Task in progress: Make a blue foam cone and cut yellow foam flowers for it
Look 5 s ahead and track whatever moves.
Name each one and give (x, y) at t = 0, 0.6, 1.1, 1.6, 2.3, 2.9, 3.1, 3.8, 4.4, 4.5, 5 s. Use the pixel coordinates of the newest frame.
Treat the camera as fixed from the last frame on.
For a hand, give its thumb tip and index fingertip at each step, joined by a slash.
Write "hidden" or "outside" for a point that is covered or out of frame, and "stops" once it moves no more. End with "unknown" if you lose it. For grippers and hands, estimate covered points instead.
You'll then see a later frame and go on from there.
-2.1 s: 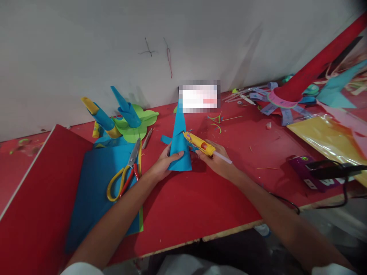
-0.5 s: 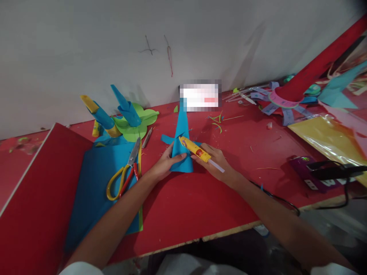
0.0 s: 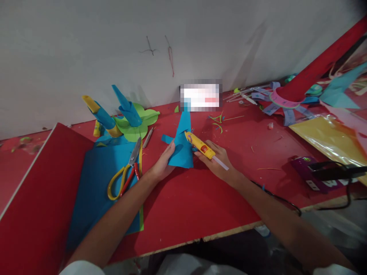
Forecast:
yellow hot glue gun: (201, 146) (202, 145) (199, 147) (198, 148) (196, 150) (199, 147) (200, 147) (195, 152) stops
left hand: (177, 141)/(185, 137) (182, 147)/(176, 133) (182, 147)/(178, 134) (183, 149)/(176, 134) (180, 145)/(183, 137) (182, 148)/(176, 132) (183, 149)/(176, 133) (184, 151)/(179, 135) (185, 152)/(179, 135) (185, 152)/(179, 135) (182, 148)/(180, 136)

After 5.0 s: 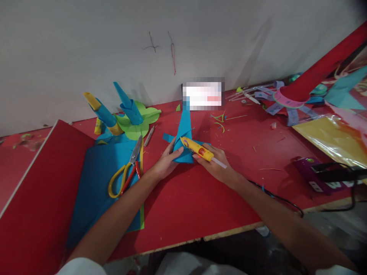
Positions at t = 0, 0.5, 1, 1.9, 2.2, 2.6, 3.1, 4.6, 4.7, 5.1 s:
left hand: (184, 146)/(182, 135) (185, 148)/(179, 130) (186, 152)/(179, 132) (187, 151)/(186, 134) (182, 152)/(182, 138) (179, 155)/(181, 140) (176, 155)/(178, 139) stops

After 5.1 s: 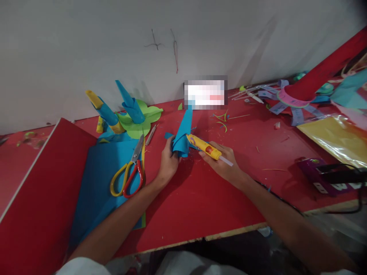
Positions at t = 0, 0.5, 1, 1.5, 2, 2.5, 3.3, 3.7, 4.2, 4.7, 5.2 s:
tall blue foam cone: (184, 132) (180, 129) (178, 128) (187, 131) (186, 130) (189, 131) (191, 133) (190, 133) (192, 127) (177, 136) (177, 136)
left hand: (177, 153)/(177, 138) (176, 151)/(173, 153) (176, 151)/(177, 145) (181, 151)/(180, 138) (181, 153)/(183, 143) (181, 158)/(182, 141) (181, 157)/(180, 139) (184, 157)/(181, 138) (195, 155)/(189, 137) (188, 146)/(182, 146) (189, 146)/(183, 145)
right hand: (200, 152)/(207, 157) (207, 149)/(209, 147) (202, 152)/(205, 148) (197, 155)/(198, 160) (198, 156)/(199, 155) (187, 158)/(198, 156) (205, 151)/(201, 148) (205, 153)/(202, 149) (213, 149)/(208, 148) (209, 148)/(203, 141) (202, 146)/(200, 141)

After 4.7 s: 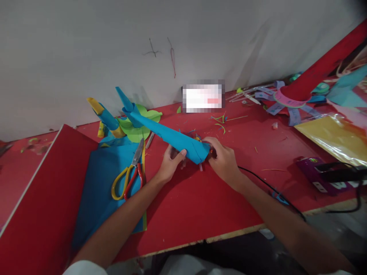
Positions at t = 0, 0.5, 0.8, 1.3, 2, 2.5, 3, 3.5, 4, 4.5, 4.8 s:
tall blue foam cone: (175, 140) (175, 140) (172, 141) (173, 140) (162, 95) stops
yellow hot glue gun: (198, 140) (198, 140) (198, 140) (198, 140) (198, 140) (198, 140) (203, 150) (226, 133) (240, 138) stops
scissors with yellow and red handles: (132, 170) (132, 170) (132, 170) (132, 170) (132, 170) (132, 170) (132, 170) (132, 170) (134, 170) (152, 160) (179, 160)
blue foam strip: (171, 140) (171, 140) (171, 140) (171, 140) (171, 140) (171, 140) (171, 140) (205, 128) (221, 131) stops
left hand: (186, 149)/(181, 149) (187, 148)/(182, 148) (186, 148)/(182, 149) (188, 151)/(181, 152) (172, 116)/(163, 109) (172, 118)/(164, 112) unknown
right hand: (207, 150)/(202, 143) (200, 149)/(198, 143) (199, 152)/(196, 147) (195, 156)/(192, 149) (205, 146)/(200, 139) (209, 143)/(202, 140) (212, 149)/(215, 149) (235, 140)/(237, 140) (250, 146)/(250, 143) (204, 148)/(202, 146) (187, 161)/(186, 159)

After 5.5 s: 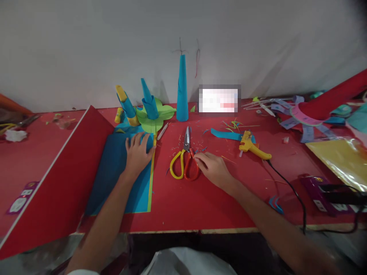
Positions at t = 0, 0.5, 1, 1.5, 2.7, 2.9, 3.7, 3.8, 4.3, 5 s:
left hand: (152, 145)/(150, 135) (146, 147)/(153, 138) (152, 149)/(153, 145) (151, 155)/(158, 144) (148, 158)/(155, 142) (148, 155)/(154, 145) (149, 160)/(150, 153) (149, 160)/(150, 151) (148, 153)/(152, 145) (149, 160)/(147, 153)
right hand: (197, 159)/(193, 161) (197, 160)/(192, 162) (196, 161)/(192, 163) (196, 161)/(192, 163) (195, 164)/(191, 166) (195, 165)/(191, 166) (194, 168)/(191, 172) (194, 167)/(191, 171) (189, 171)/(186, 170) (190, 170)/(186, 170)

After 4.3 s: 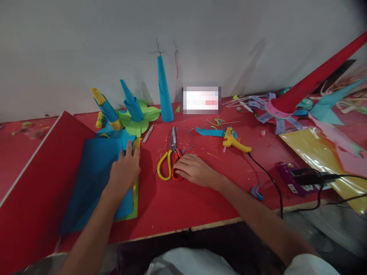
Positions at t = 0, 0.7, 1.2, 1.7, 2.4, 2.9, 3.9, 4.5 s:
blue foam sheet: (102, 181) (98, 180) (96, 184) (105, 180) (108, 178) (99, 179) (112, 176) (112, 174)
yellow foam sheet: (138, 170) (138, 170) (138, 170) (138, 170) (136, 164) (134, 168) (169, 154) (179, 159)
left hand: (133, 158)/(137, 149) (134, 165)/(133, 158) (132, 166)/(134, 157) (129, 159)/(131, 151) (132, 156)/(136, 152) (122, 154)/(129, 151) (149, 165)/(149, 148) (151, 156)/(156, 148)
right hand: (176, 172)/(174, 171) (177, 171)/(174, 171) (177, 171)/(174, 171) (157, 191)/(154, 188) (142, 183)/(141, 184) (147, 167)/(141, 172) (190, 150)/(183, 148) (194, 147)/(188, 140)

